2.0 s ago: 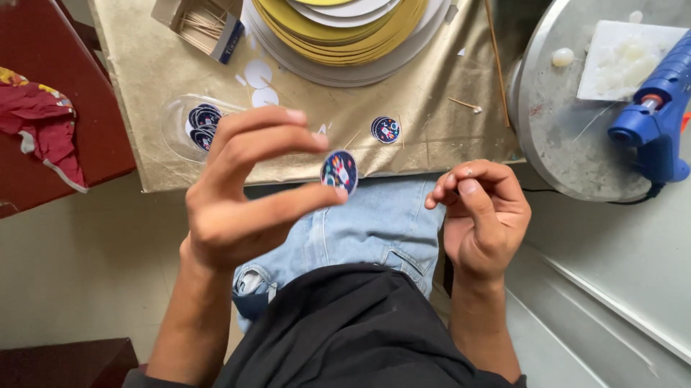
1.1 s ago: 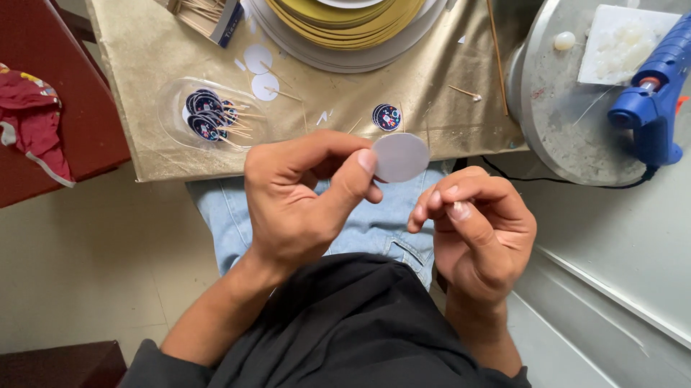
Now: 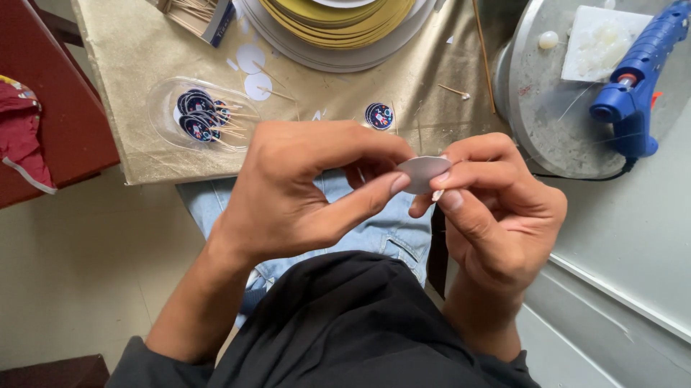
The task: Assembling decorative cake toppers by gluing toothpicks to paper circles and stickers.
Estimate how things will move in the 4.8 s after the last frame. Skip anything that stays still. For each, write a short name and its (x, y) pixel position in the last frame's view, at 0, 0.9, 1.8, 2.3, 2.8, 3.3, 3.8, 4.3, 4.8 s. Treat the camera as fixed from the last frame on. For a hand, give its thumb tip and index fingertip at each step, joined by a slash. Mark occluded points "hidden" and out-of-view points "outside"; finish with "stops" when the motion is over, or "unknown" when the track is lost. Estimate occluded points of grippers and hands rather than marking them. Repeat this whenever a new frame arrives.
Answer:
round space-print paper cutout: (423, 174) (437, 154) (444, 160) (431, 166) (419, 175) (422, 176) (385, 178) (355, 177) (358, 175)
wooden toothpick: (437, 195) (445, 177) (442, 179) (432, 177) (422, 183) (424, 182) (399, 192) (376, 190) (377, 188)
left hand: (399, 179)/(405, 153) (402, 176)/(402, 186) (411, 183)/(407, 184) (405, 192)/(389, 190) (394, 202)/(385, 202) (399, 204)/(391, 202) (376, 192)/(376, 185) (348, 187)/(348, 180) (348, 185)/(347, 184)
right hand: (454, 192)/(443, 191) (453, 191)/(449, 183) (453, 191)/(442, 182) (444, 183)/(434, 177) (427, 184)/(421, 184) (434, 186)/(428, 180) (409, 198)/(405, 192) (385, 197)/(382, 195) (387, 190)/(383, 180)

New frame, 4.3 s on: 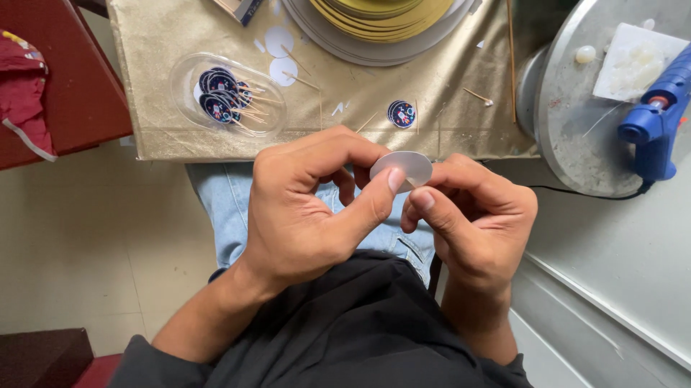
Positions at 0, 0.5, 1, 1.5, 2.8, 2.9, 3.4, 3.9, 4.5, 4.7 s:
round space-print paper cutout: (403, 169) (408, 167) (371, 137) (304, 156) (241, 220) (220, 228) (218, 200) stops
wooden toothpick: (412, 184) (414, 183) (382, 155) (333, 171) (274, 222) (247, 229) (237, 195) stops
finished space cake topper on a toothpick: hidden hidden hidden hidden hidden hidden (208, 113) (207, 95) (217, 93) (225, 120)
left hand: (394, 178)/(394, 171) (396, 176)/(395, 175) (361, 134)/(362, 126) (279, 136)/(288, 128) (238, 224)/(236, 216) (218, 232)/(219, 224) (215, 206)/(221, 199) (208, 199)/(214, 195) stops
right hand: (422, 193)/(418, 190) (425, 186)/(421, 175) (392, 171)/(388, 161) (347, 192)/(345, 176) (286, 239)/(277, 220) (308, 262)/(299, 240) (183, 129)/(182, 112) (179, 103)/(165, 91) (174, 105)/(168, 105) (168, 134)/(157, 144)

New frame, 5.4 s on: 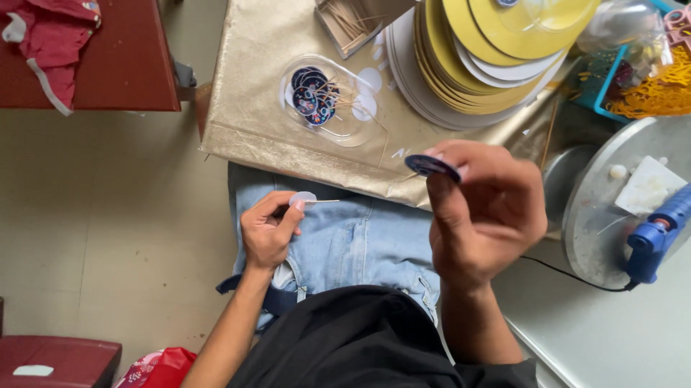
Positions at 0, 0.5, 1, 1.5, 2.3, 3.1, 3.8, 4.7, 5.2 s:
round space-print paper cutout: (302, 199) (300, 197) (300, 195) (436, 234) (586, 296) (568, 258) (569, 299) (538, 261) (547, 260)
wooden toothpick: (323, 200) (321, 199) (321, 197) (438, 241) (530, 294) (560, 266) (578, 309) (534, 266) (543, 265)
finished space cake topper on a toothpick: (432, 167) (404, 116) (317, 107) stops
blue hot glue gun: (655, 234) (655, 234) (655, 234) (655, 234) (655, 234) (655, 234) (655, 234) outside outside
left hand: (300, 205)/(304, 198) (298, 200)/(302, 196) (297, 199)/(299, 195) (430, 238)/(430, 229) (574, 281)/(566, 280) (555, 266)/(559, 259) (566, 311)/(571, 302) (531, 270)/(533, 255) (539, 268)/(544, 255)
right hand: (439, 178)/(464, 179) (421, 126)/(448, 103) (340, 107)/(350, 67) (447, 255)/(447, 244) (538, 308)/(528, 299) (558, 297)/(552, 275) (580, 303)/(562, 292) (667, 286)/(688, 274) outside

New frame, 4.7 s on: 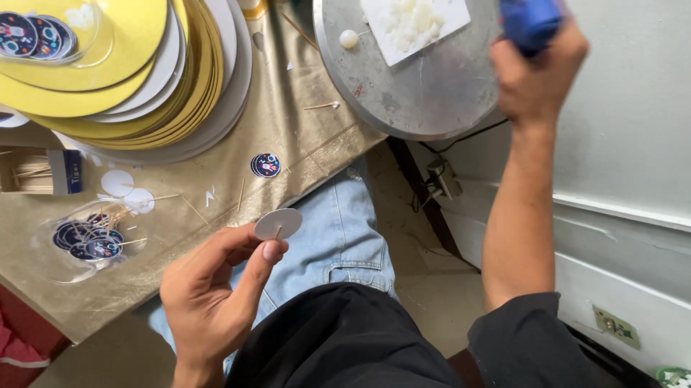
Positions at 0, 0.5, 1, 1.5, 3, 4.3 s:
round space-print paper cutout: (279, 224) (274, 222) (288, 221) (272, 220) (259, 224) (259, 225)
wooden toothpick: (278, 234) (272, 232) (288, 230) (272, 229) (259, 233) (260, 233)
blue hot glue gun: (529, 19) (643, 50) outside outside outside outside
left hand: (271, 246)/(268, 226) (267, 242)/(264, 222) (283, 243)/(278, 221) (267, 241)/(263, 219) (256, 245)/(250, 223) (257, 247)/(250, 221)
right hand: (499, 42)/(503, 7) (628, 91)/(603, 40) outside (650, 132)/outside (631, 211)/outside (616, 220)/outside

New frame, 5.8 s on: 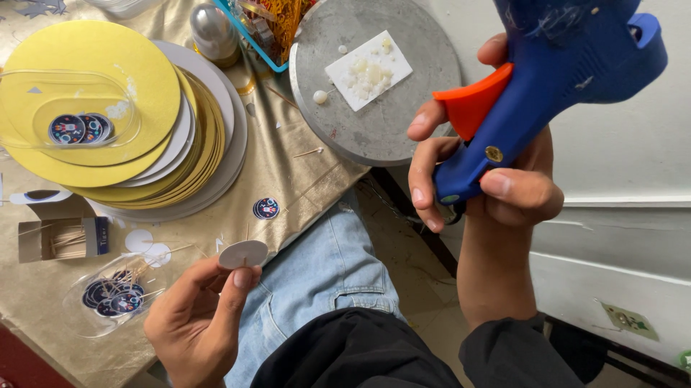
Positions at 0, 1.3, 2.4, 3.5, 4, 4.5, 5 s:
round space-print paper cutout: (243, 254) (257, 251) (262, 250) (290, 233) (280, 243) (278, 249) (280, 251)
wooden toothpick: (245, 263) (258, 258) (262, 258) (289, 245) (278, 252) (277, 258) (264, 258)
blue hot glue gun: (567, 65) (490, 117) (509, 140) (421, 212) (418, 221) (414, 224) (429, 229)
left hand: (243, 274)/(236, 252) (254, 270)/(250, 251) (259, 270)/(256, 254) (280, 266)/(284, 247) (267, 264)/(257, 253) (267, 267)/(255, 259) (269, 268)/(254, 262)
right hand: (501, 181)/(488, 42) (459, 171)/(445, 176) (474, 200)/(462, 206) (413, 262)/(350, 199) (415, 274)/(397, 270) (422, 276)/(397, 273) (434, 277)/(412, 271)

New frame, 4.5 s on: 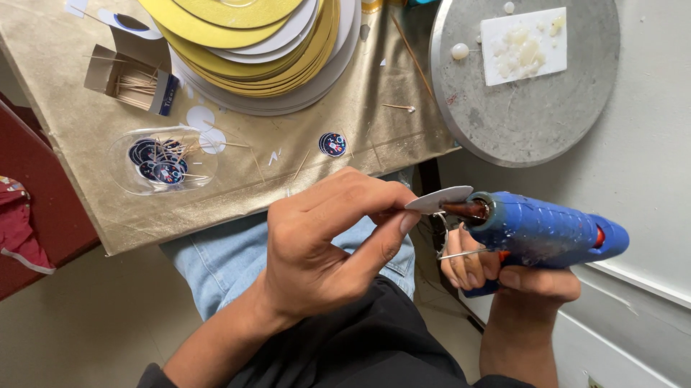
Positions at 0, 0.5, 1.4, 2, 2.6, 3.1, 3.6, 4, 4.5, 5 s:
round space-print paper cutout: (438, 199) (431, 201) (354, 179) (323, 180) (342, 182) (342, 185) (345, 189) (338, 192) (347, 198) (411, 219)
wooden toothpick: (432, 209) (396, 199) (349, 187) (319, 187) (337, 189) (338, 192) (341, 195) (335, 198) (344, 203) (403, 229)
blue hot glue gun: (540, 232) (552, 244) outside (636, 72) (642, 76) (644, 84) (654, 78) (632, 58) (633, 57) (634, 67)
left hand: (408, 213)/(409, 198) (401, 213)/(400, 200) (338, 196)/(340, 182) (313, 196)/(313, 176) (329, 197)/(331, 183) (330, 201)/(332, 187) (332, 205)/(333, 191) (326, 209)/(328, 193) (336, 212)/(337, 197) (388, 245)/(394, 232)
right hand: (520, 286)/(493, 271) (533, 292)/(508, 276) (644, 168)/(624, 132) (598, 100)/(609, 73) (595, 115)/(611, 91) (602, 124)/(623, 89) (614, 110)/(633, 83) (606, 98)/(621, 72) (602, 107)/(624, 74) (496, 200)/(473, 197)

